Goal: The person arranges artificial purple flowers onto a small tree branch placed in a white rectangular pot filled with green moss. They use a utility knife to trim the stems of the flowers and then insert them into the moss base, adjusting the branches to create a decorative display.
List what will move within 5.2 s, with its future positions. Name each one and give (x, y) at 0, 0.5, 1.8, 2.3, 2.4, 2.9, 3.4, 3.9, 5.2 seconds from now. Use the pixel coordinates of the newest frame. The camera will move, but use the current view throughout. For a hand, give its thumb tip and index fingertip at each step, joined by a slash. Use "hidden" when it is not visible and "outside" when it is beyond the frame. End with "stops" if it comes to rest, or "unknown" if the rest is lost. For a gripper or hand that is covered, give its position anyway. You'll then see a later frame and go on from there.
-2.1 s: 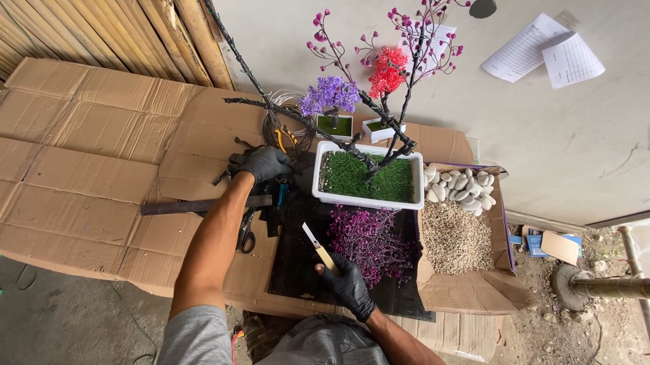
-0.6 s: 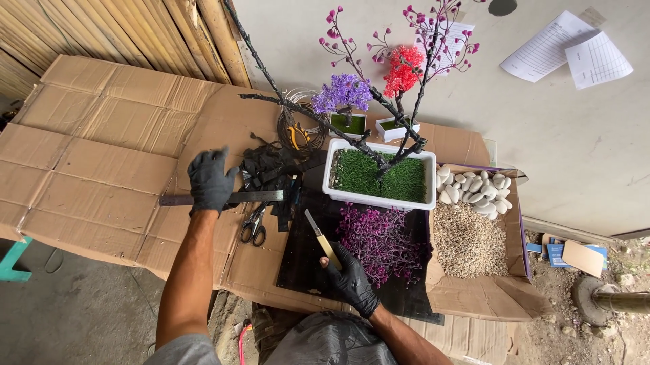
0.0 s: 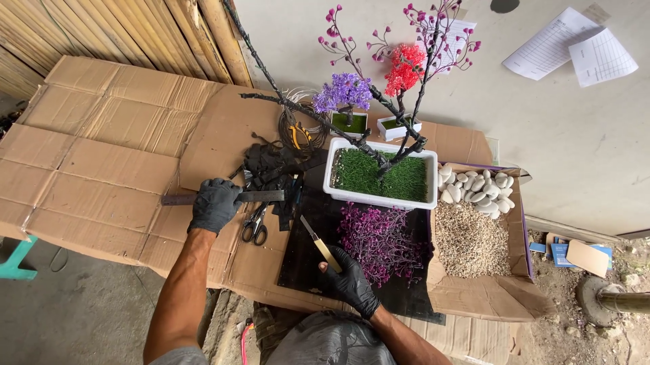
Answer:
long metal ruler: (223, 198) (243, 175) stops
cream utility knife: (322, 246) (326, 243) (317, 243) (314, 251) (313, 250) (306, 241) (268, 208) (264, 217) (264, 217)
left hand: (241, 199)/(238, 194) (261, 177)/(257, 168) (313, 245)/(324, 238) (300, 240)/(315, 238) (299, 239)/(317, 238) (290, 227)/(306, 229) (283, 205)/(274, 206) (351, 256)/(348, 237) (356, 252)/(348, 240)
right hand: (321, 263)/(322, 246) (324, 260)/(325, 242) (317, 245)/(315, 262) (314, 254)/(306, 257) (312, 254)/(305, 262) (314, 260)/(303, 247) (353, 265)/(352, 253) (376, 248)/(379, 239) (430, 260)/(433, 255)

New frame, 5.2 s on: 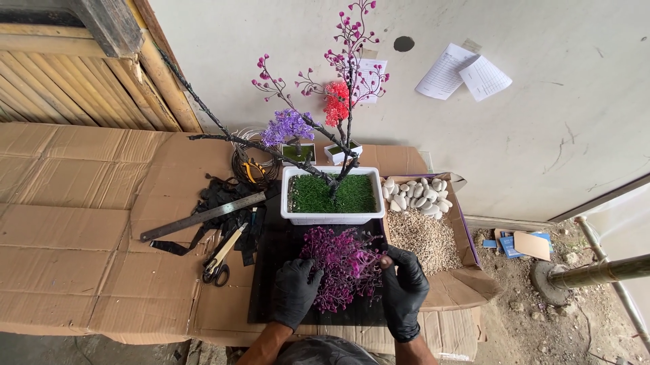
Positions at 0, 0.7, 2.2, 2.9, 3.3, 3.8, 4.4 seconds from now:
purple artificial flower sprig: (364, 261) (327, 240) (328, 196) (297, 202) (262, 178) (256, 136) (261, 130)
left hand: (322, 271)/(313, 261) (330, 247)/(333, 239) (328, 233)/(324, 213) (326, 226)/(323, 216) (308, 179)/(305, 171) (307, 137)/(300, 130) (307, 132)/(299, 125)
right hand: (384, 258)/(386, 253) (342, 250)/(340, 243) (339, 229)/(341, 228) (325, 230)/(329, 227) (331, 185)/(333, 178) (327, 134)/(321, 129) (325, 131)/(319, 128)

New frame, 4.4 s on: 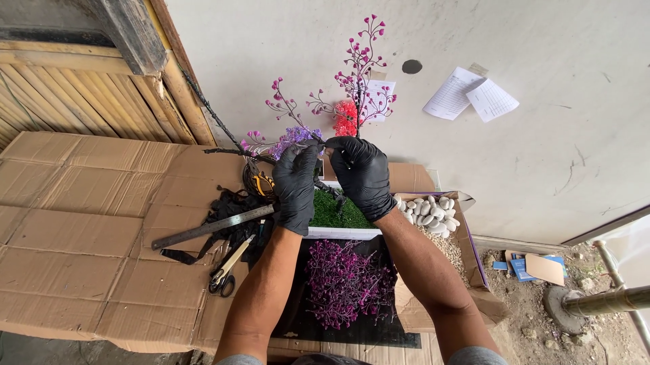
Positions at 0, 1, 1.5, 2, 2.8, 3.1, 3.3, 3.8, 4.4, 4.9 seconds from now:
left hand: (316, 148)/(309, 141) (318, 144)/(309, 140) (321, 145)/(312, 142) (321, 146)/(311, 144) (323, 149)/(309, 140) (325, 146)/(313, 139) (321, 150)/(311, 144) (324, 146)/(308, 135) (294, 210)/(281, 198) (298, 307)/(303, 296)
right hand: (333, 147)/(328, 144) (329, 150)/(324, 146) (331, 149)/(326, 143) (332, 150)/(324, 142) (326, 151)/(327, 140) (326, 149)/(326, 139) (324, 149)/(325, 140) (324, 150)/(325, 137) (353, 176)/(365, 155) (335, 302)/(334, 291)

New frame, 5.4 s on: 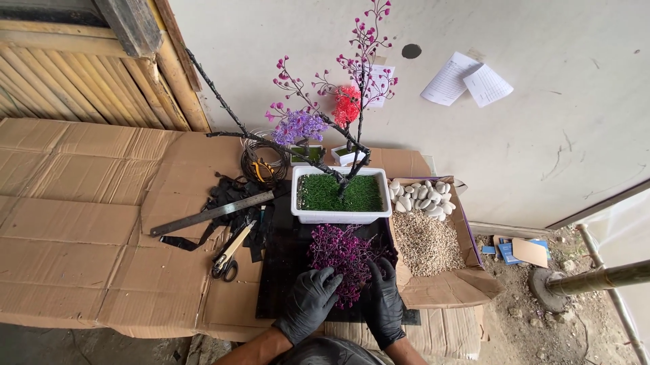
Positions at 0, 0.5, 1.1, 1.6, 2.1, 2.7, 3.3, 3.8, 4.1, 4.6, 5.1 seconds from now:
purple artificial flower sprig: hidden hidden (367, 243) (360, 231) (358, 232) (349, 228) (360, 236) (362, 234) (369, 224) (359, 234) (359, 231)
left hand: (335, 292)/(340, 274) (329, 278)/(328, 267) (327, 258)/(329, 239) (322, 241)/(325, 231) (324, 242)/(323, 231) (307, 238)/(309, 234) (326, 253)/(329, 248) (332, 256)/(335, 251) (337, 255)/(340, 249) (337, 264)/(340, 262) (337, 258)/(341, 260)
right hand: (362, 285)/(368, 261) (364, 276)/(363, 267) (389, 249)/(385, 243) (386, 230)/(383, 228) (386, 235)/(382, 233) (381, 242)/(377, 234) (334, 248)/(336, 241) (345, 249)/(346, 247) (350, 243)/(350, 241) (350, 254)/(348, 262) (351, 250)/(349, 240)

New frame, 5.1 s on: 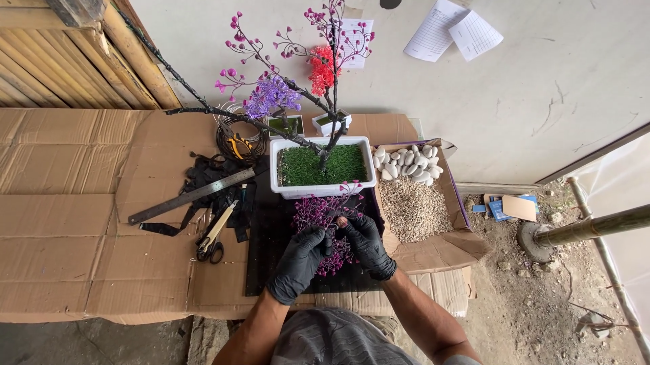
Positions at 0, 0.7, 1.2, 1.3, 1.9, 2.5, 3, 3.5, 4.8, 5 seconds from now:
purple artificial flower sprig: (343, 201) (337, 206) (336, 214) (335, 214) (337, 218) (333, 221) (334, 223) (335, 234) (333, 241) (333, 241)
left hand: (322, 230)/(326, 232) (324, 237)/(327, 234) (334, 244)/(334, 238) (334, 243)/(336, 237) (333, 247)/(335, 241) (335, 251)/(340, 250) (333, 256)/(336, 250) (330, 253)/(331, 246) (329, 255)/(329, 248) (331, 258)/(333, 255)
right hand: (336, 221)/(333, 211) (332, 233)/(332, 234) (334, 241)/(335, 242) (334, 241)/(335, 244) (334, 245)/(336, 244) (330, 248)/(332, 251) (336, 243)/(335, 248) (331, 255)/(333, 263) (330, 265)/(329, 259) (329, 265)/(330, 260)

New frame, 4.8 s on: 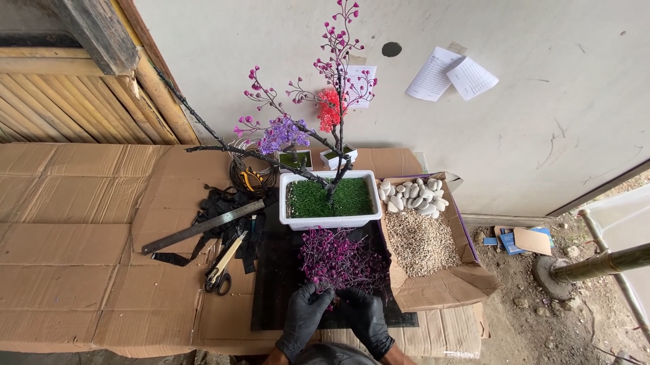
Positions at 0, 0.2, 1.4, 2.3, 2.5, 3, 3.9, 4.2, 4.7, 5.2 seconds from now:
purple artificial flower sprig: (337, 276) (337, 276) (343, 275) (358, 269) (373, 240) (383, 101) (305, 82) (301, 86) (297, 90) (295, 90)
left hand: (333, 290)/(334, 283) (335, 293)/(337, 290) (336, 294)/(337, 294) (309, 245)/(311, 247) (291, 208)/(289, 197) (306, 159)/(296, 146) (317, 143)/(308, 133) stops
right hand: (334, 300)/(334, 294) (334, 301)/(334, 296) (336, 303)/(338, 299) (349, 292)/(350, 292) (363, 267)/(363, 261) (349, 142)/(351, 143) (311, 125)/(315, 121) stops

